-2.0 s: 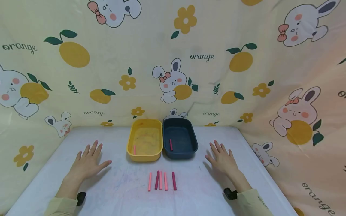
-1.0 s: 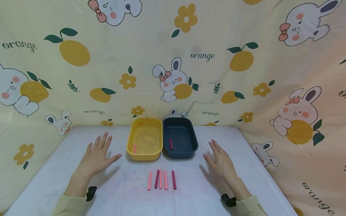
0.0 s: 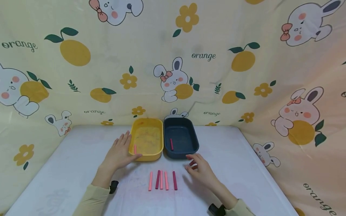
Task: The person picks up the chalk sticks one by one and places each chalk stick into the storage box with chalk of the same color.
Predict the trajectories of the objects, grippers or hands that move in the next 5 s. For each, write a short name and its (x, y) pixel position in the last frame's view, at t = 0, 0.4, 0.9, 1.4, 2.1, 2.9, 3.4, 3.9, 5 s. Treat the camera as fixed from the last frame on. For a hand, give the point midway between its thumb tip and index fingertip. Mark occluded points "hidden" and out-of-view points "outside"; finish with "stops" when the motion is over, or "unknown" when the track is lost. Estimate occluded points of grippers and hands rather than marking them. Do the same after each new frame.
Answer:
dark red chalk stick: (175, 181) (175, 181) (175, 181) (175, 181) (176, 182) (177, 180) (177, 169) (177, 154) (178, 139)
right hand: (189, 162) (180, 168) (175, 173) (175, 176) (175, 176) (176, 172) (179, 161) (180, 147) (181, 133)

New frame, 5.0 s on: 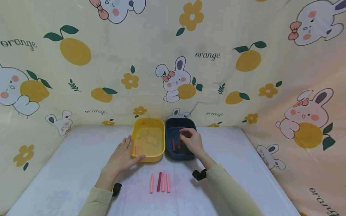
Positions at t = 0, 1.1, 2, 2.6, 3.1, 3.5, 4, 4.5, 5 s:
dark red chalk stick: (180, 140) (176, 145) stops
right hand: (184, 134) (179, 138) (178, 140) (178, 140) (179, 137) (179, 134) (176, 140) (173, 155) (170, 170)

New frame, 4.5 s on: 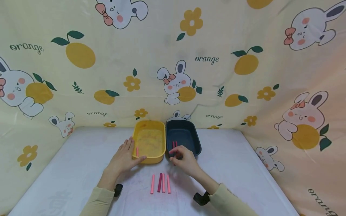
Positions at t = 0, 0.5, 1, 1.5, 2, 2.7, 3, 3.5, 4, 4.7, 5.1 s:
pink chalk stick: (169, 184) (169, 184) (169, 184) (168, 184) (169, 183) (168, 180) (167, 172) (164, 159) (156, 149) (145, 145) (142, 147)
right hand: (173, 156) (171, 171) (169, 178) (168, 181) (167, 178) (168, 174) (169, 167) (167, 153) (160, 143) (148, 139) (145, 141)

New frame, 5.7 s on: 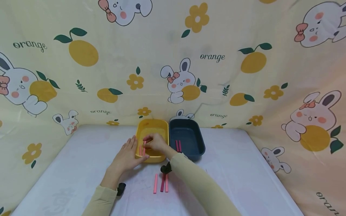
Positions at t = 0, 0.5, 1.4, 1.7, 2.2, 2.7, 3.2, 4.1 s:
right hand: (147, 143) (147, 143) (146, 143) (146, 140) (150, 138) (159, 140) (166, 150) (165, 180)

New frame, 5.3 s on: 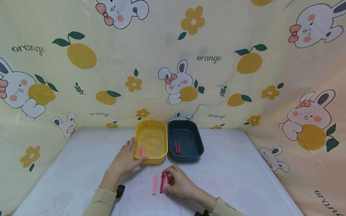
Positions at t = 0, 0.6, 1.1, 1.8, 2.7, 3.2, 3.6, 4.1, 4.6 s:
pink chalk stick: (166, 183) (166, 184) (166, 182) (163, 169) (157, 151) (151, 147) (149, 146) (147, 148) (146, 150)
right hand: (166, 183) (166, 180) (167, 177) (166, 162) (161, 143) (154, 140) (151, 140) (149, 142) (149, 144)

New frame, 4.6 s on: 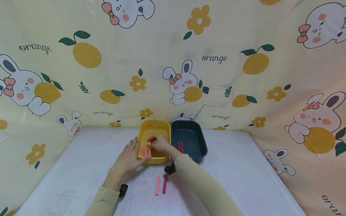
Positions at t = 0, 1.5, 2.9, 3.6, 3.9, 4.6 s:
right hand: (152, 144) (151, 146) (159, 143) (166, 159) (168, 167) (166, 183)

